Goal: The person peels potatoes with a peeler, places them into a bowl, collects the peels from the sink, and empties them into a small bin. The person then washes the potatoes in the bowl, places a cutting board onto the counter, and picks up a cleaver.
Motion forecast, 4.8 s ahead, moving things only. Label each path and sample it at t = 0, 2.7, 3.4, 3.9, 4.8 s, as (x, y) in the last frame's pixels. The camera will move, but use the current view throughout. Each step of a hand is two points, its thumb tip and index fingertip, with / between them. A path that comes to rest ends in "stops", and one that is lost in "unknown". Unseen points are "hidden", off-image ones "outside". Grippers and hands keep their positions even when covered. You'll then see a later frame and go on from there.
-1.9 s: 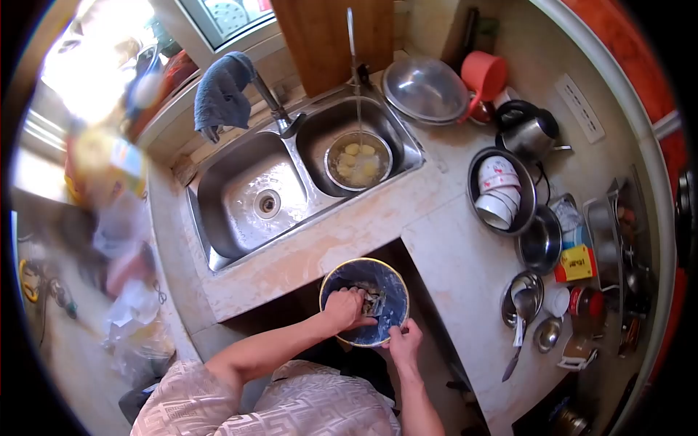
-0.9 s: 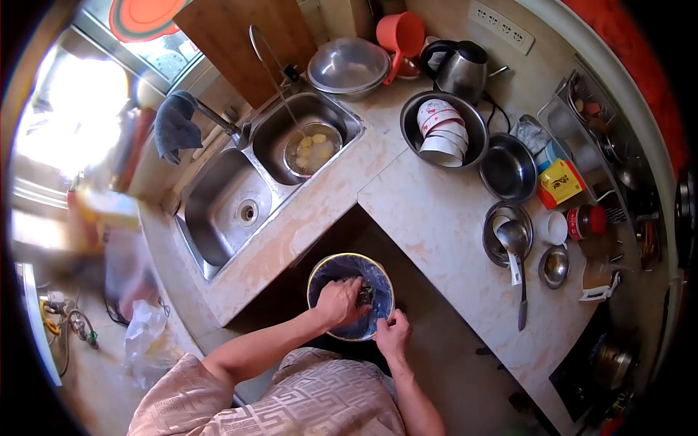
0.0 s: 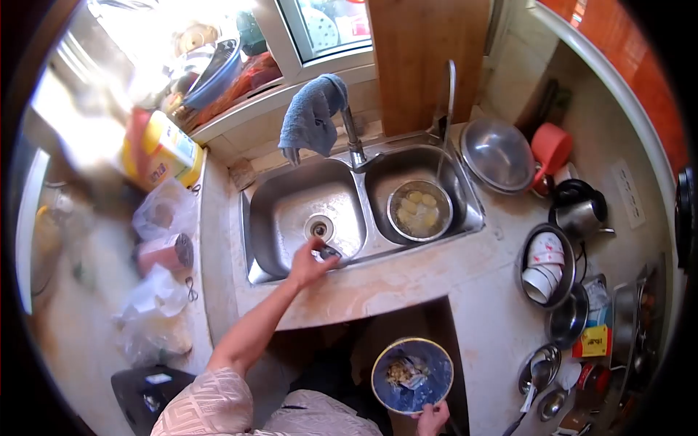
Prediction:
metal sink strainer: (326, 253) (318, 229) stops
steel bowl of peeled potatoes: (419, 210) (419, 210) (417, 214) (407, 201) (337, 211)
left hand: (337, 259)/(324, 245) (391, 317)/(391, 319) (295, 313)/(297, 309) (311, 288)/(311, 285) (338, 211)/(321, 190)
right hand: (429, 405)/(430, 405) (423, 431)/(422, 429) (438, 217)/(443, 219) (431, 213)/(430, 209) (356, 217)/(363, 204)

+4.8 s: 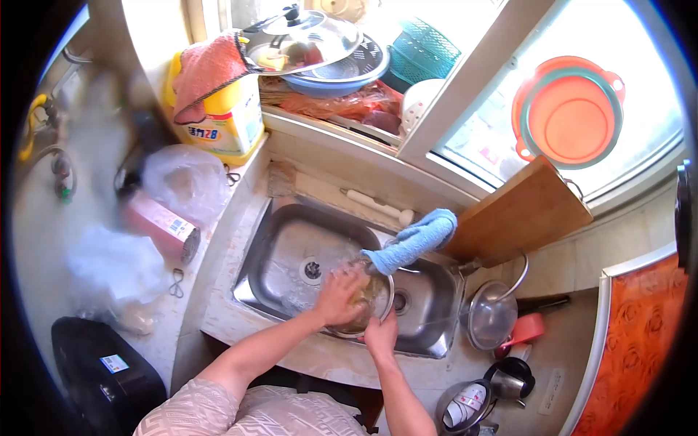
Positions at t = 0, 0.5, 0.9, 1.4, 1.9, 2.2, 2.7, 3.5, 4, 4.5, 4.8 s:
steel bowl of peeled potatoes: (360, 300) (368, 299) (361, 300) (341, 302) (321, 285) (318, 292) (323, 277) (330, 283) (342, 282) (334, 279) (344, 281)
left hand: (359, 298)/(357, 272) (343, 283)/(337, 270) (327, 303)/(329, 292) (310, 311)/(312, 301) (295, 300)/(294, 286) (293, 300)/(295, 292) (329, 297)/(334, 272) (351, 297)/(355, 277) (342, 299)/(354, 280) (329, 282)/(333, 261) (337, 292)/(350, 278)
right hand: (374, 319)/(382, 305) (381, 324)/(385, 312) (452, 283)/(448, 284) (461, 258)/(464, 261) (374, 278)/(388, 267) (343, 251)/(335, 258) (348, 286)/(344, 287) (359, 295)/(353, 294) (361, 295)/(356, 294) (344, 306)/(348, 295) (352, 307)/(355, 295)

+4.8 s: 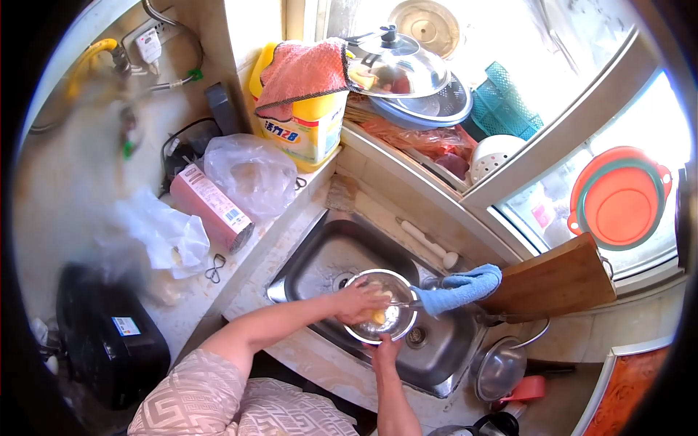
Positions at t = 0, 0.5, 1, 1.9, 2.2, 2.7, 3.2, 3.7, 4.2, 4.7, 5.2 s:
steel bowl of peeled potatoes: (380, 306) (370, 303) (352, 276) (408, 392) (434, 416) (432, 412) (434, 411) (434, 411) (434, 411) (434, 411) (432, 395)
wooden cutting board: (549, 280) (549, 280) (549, 280) (549, 280) (549, 280) (547, 297) (641, 299) (438, 393) (336, 406) (354, 406) (351, 408)
left hand: (371, 315)/(386, 306) (378, 316)/(381, 289) (364, 291)/(357, 271) (374, 338)/(381, 321) (584, 309)/(587, 298) (599, 319)/(604, 294) unknown
right hand: (380, 333)/(385, 321) (375, 320)/(397, 310) (334, 294)/(361, 273) (394, 413)/(398, 406) (422, 431)/(422, 424) (408, 434)/(408, 430) outside/(408, 426) outside/(361, 430) outside outside (418, 418)/(425, 415)

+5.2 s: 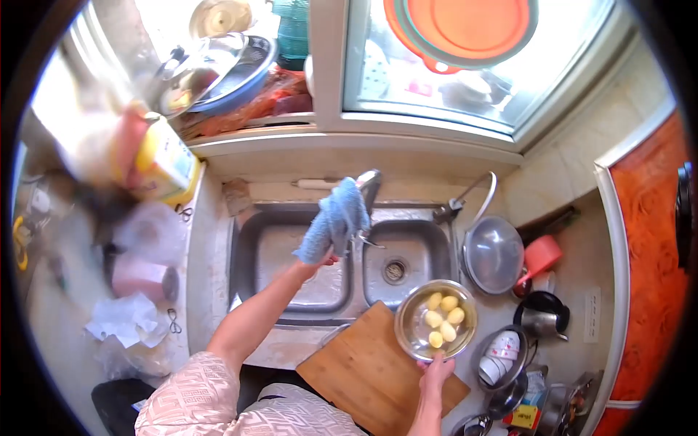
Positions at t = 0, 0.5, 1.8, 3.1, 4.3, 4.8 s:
steel bowl of peeled potatoes: (435, 320) (303, 289) (319, 283) (317, 284) (309, 282) (350, 307)
left hand: (337, 243)/(339, 239) (259, 238)/(260, 230) (262, 226)/(259, 220) (392, 242)/(387, 243) (387, 245)/(387, 242) (447, 305)/(449, 291)
right hand: (435, 351)/(442, 344) (329, 311)/(328, 309) (343, 310)/(344, 306) (325, 304)/(328, 303) (327, 308)/(328, 308) (373, 336)/(375, 333)

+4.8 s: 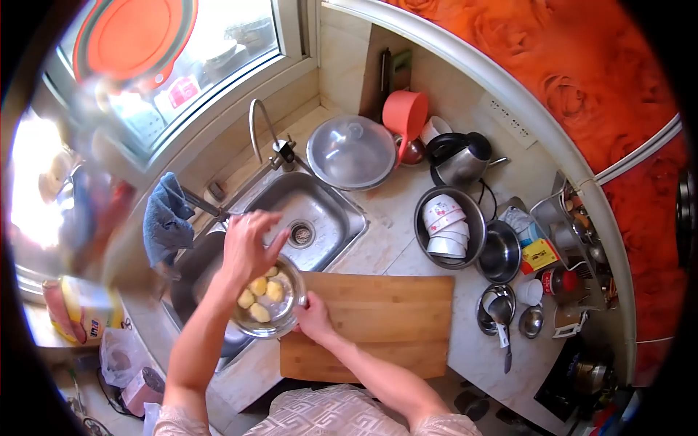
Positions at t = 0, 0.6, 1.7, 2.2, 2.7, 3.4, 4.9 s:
steel bowl of peeled potatoes: (266, 295) (373, 237) (381, 240) stops
left hand: (287, 234)/(279, 221) (286, 338)/(284, 332) (349, 246)/(351, 237) (253, 286)/(245, 280) (253, 350)/(249, 346) (255, 347)/(252, 342) (269, 309)/(266, 301)
right hand: (294, 304)/(295, 301) (400, 257)/(399, 252) (465, 251)/(457, 250) (559, 276)/(560, 271) (585, 251)/(585, 251) (611, 262)/(611, 261) (559, 355)/(556, 351)

